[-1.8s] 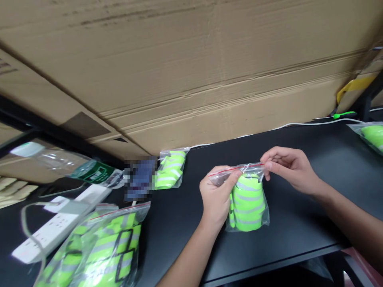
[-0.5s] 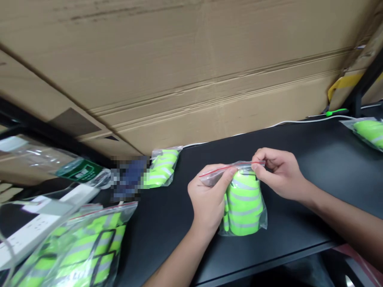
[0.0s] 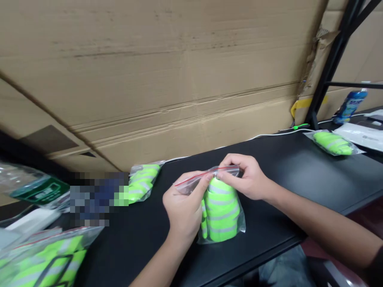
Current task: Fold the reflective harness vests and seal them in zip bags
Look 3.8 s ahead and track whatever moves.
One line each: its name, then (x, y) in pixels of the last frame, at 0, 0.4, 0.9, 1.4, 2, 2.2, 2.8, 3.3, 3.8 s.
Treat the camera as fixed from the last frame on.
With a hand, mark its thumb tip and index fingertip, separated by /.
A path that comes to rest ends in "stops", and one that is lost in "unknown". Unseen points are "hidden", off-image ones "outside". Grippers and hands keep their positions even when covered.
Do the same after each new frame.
zip bag packed with a folded reflective vest: (221, 207) (221, 210) (226, 213) (227, 209) (225, 212) (227, 212) (226, 218) (229, 225) (234, 221)
left hand: (211, 173)/(206, 175) (211, 175)/(207, 176) (209, 175)/(213, 175) (205, 176)/(207, 180) (202, 174)/(207, 179) (208, 174)/(211, 175) (214, 178)/(211, 177) (215, 179)/(217, 181) (217, 180)/(213, 188)
right hand: (219, 174)/(223, 177) (216, 177)/(220, 180) (218, 177)/(224, 179) (220, 174)/(226, 176) (220, 175)/(226, 177) (220, 175)/(226, 178) (217, 178)/(219, 179) (214, 182)/(218, 184) (219, 178)/(245, 178)

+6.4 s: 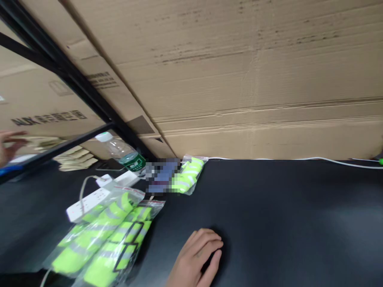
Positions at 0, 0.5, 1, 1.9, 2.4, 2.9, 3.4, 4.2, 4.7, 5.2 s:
clear zip bag with red seal: hidden (272, 246) (254, 241) (249, 210) (243, 209) (246, 227) (254, 211) (259, 219) (261, 221) (243, 210)
neon reflective harness vest with black buckle: hidden (264, 258) (248, 242) (245, 205) (238, 206) (242, 222) (251, 210) (258, 219) (260, 220) (281, 213)
left hand: (218, 250)/(226, 250) outside/(252, 238) (238, 237)/(243, 210) (265, 234)/(264, 250) (246, 222)/(242, 241) (232, 200)/(231, 198) (245, 211)/(241, 198) (252, 223)/(252, 205) (258, 224)/(256, 206) (235, 211)/(230, 208)

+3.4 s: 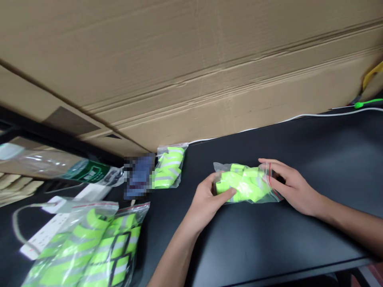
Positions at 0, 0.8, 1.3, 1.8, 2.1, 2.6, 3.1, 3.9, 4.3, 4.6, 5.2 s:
clear zip bag with red seal: (247, 183) (253, 189) (255, 190) (234, 186) (168, 183) (236, 150) (345, 127) (350, 129) stops
neon reflective harness vest with black buckle: (244, 183) (252, 190) (254, 189) (273, 178) (263, 177) (267, 186) (266, 179) (260, 178) (261, 202) (264, 205) (262, 198)
left hand: (238, 187)/(232, 175) (247, 196)/(244, 179) (253, 195)/(248, 179) (227, 190)/(221, 188) (172, 190)/(164, 188) (228, 157)/(224, 157) (249, 184)/(250, 169) (238, 191)/(248, 191) (262, 227)/(253, 219) (259, 226)/(250, 207) (262, 236)/(254, 222)
right hand: (265, 176)/(257, 173) (266, 185)/(250, 172) (261, 207)/(252, 185) (280, 186)/(267, 172) (269, 186)/(267, 174) (296, 166)/(285, 137) (358, 123)/(371, 120) (270, 190)/(265, 180) (277, 223)/(271, 201) (280, 216)/(271, 197) (287, 220)/(284, 207)

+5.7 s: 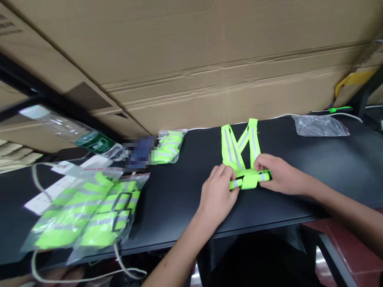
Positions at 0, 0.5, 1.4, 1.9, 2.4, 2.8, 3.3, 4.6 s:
neon reflective harness vest with black buckle: (244, 161) (245, 170) (249, 176) (244, 175) (243, 178) (241, 178) stops
left hand: (230, 187)/(234, 185) (241, 201)/(240, 187) (244, 213)/(250, 200) (220, 199)/(204, 175) (204, 199)/(202, 187) (178, 199)/(161, 193) (212, 214)/(212, 199) (236, 161)/(223, 159)
right hand: (263, 180)/(259, 176) (260, 191)/(255, 177) (268, 212)/(263, 192) (269, 209)/(262, 196) (285, 183)/(281, 177) (291, 182)/(291, 171) (258, 204)/(251, 181) (251, 213)/(247, 191)

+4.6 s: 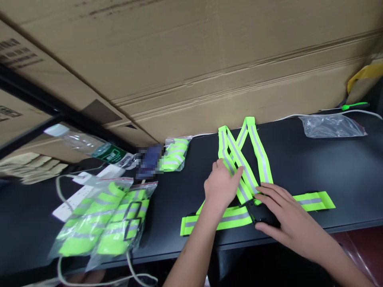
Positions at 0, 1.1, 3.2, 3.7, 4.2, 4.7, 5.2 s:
neon reflective harness vest with black buckle: (247, 183) (243, 180) (241, 181) (245, 180) (247, 179) (255, 181) (250, 186)
left hand: (241, 168)/(228, 165) (212, 151)/(214, 150) unknown
right hand: (258, 224)/(253, 200) (256, 222)/(254, 196) (261, 221)/(255, 199) (268, 219)/(261, 195) (282, 185)/(271, 168) (245, 133)/(253, 122) (244, 145)/(243, 137)

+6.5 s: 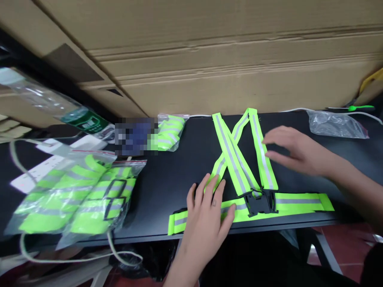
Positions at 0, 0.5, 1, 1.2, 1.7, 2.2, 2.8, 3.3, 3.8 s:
left hand: (232, 204)/(227, 184) (255, 216)/(259, 196) (253, 215)/(257, 201) (255, 215)/(258, 205) (256, 213)/(262, 205) (240, 215)/(250, 207) (225, 215)/(231, 205) (207, 214)/(214, 204) (212, 221)/(222, 212)
right hand: (267, 158)/(262, 148) (264, 214)/(254, 198) (259, 212)/(252, 201) (264, 221)/(258, 203) (270, 217)/(264, 193) (279, 211)/(273, 195) (274, 214)/(274, 190) (242, 242)/(235, 210) (261, 218)/(245, 199)

